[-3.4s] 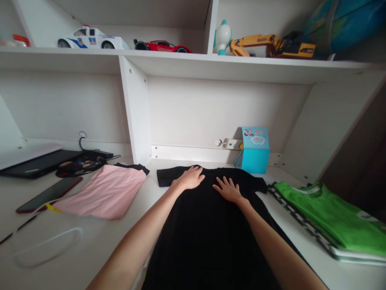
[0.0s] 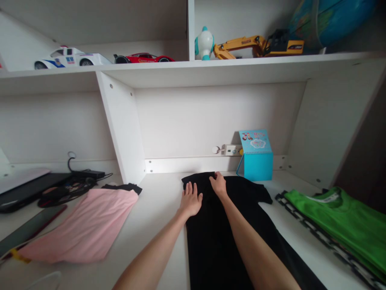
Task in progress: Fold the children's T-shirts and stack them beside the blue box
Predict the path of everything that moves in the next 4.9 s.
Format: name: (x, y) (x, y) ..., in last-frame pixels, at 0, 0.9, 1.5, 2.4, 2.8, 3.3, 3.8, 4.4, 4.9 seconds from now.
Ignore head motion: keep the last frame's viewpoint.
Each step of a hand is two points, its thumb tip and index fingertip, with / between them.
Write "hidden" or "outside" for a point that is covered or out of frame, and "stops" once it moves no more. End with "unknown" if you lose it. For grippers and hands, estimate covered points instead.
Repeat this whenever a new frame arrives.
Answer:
black T-shirt with colorful print: (228, 230) (230, 232) (234, 236) (231, 236) (223, 244) (225, 250) (222, 244) (216, 233) (218, 235)
left hand: (201, 194)/(194, 185) (197, 183)/(196, 178) (211, 197)/(204, 185) (192, 180)/(195, 179) (195, 183)/(194, 178) (202, 184)/(204, 184) (201, 187)/(199, 181) (198, 184)/(199, 179) (205, 182)/(206, 174)
right hand: (209, 179)/(212, 177) (212, 181)/(214, 180) (258, 188)/(264, 187) (237, 169)/(241, 167) (219, 200)/(215, 192) outside outside (225, 231)/(219, 215) (225, 231)/(220, 215)

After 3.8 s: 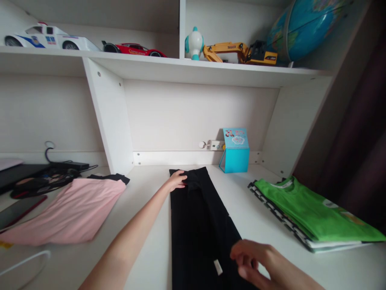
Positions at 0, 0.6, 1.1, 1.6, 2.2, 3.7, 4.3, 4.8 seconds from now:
left hand: (186, 177)/(185, 173) (184, 175)/(185, 171) (190, 173)/(191, 166) (183, 177)/(184, 175) (184, 170)/(183, 174) (196, 186)/(191, 175) (197, 189)/(189, 175) outside/(216, 244)
right hand: (239, 267)/(232, 269) (203, 212)/(200, 200) (203, 212)/(201, 200) (203, 212)/(201, 200) (194, 187)/(187, 182) (198, 177)/(199, 171) (230, 252)/(219, 223) unknown

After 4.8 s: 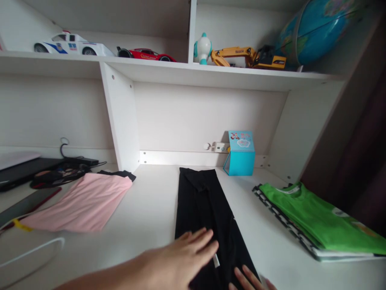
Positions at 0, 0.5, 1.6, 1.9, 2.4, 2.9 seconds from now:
black T-shirt with colorful print: (206, 219) (211, 242) (209, 219) (217, 164) (211, 215) (208, 224)
left hand: (209, 289)/(219, 241) (192, 275)/(195, 279) (187, 182)/(188, 178) (186, 158)/(189, 153) (197, 193)/(200, 186) (204, 200)/(205, 190)

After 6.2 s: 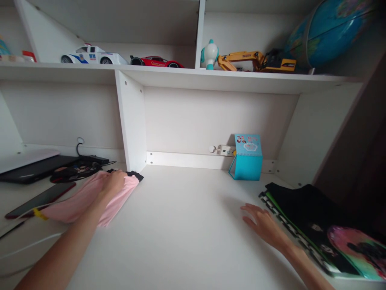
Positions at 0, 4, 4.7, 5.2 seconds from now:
pink T-shirt: (98, 199) (203, 221) stops
left hand: (126, 175)/(126, 182) (191, 199)/(192, 189) (192, 198)/(192, 189) (189, 196)/(186, 185)
right hand: (246, 216)/(241, 209) (241, 191)/(243, 182) (225, 193)/(224, 184) outside/(158, 273)

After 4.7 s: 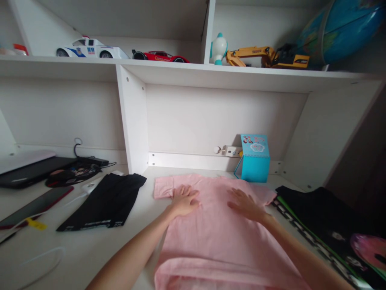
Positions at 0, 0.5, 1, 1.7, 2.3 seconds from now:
left hand: (200, 203)/(198, 192) (196, 200)/(191, 188) (196, 199)/(192, 188) (195, 199)/(191, 187) (192, 200)/(187, 187)
right hand: (234, 196)/(232, 187) outside outside outside/(327, 289) outside/(209, 289)

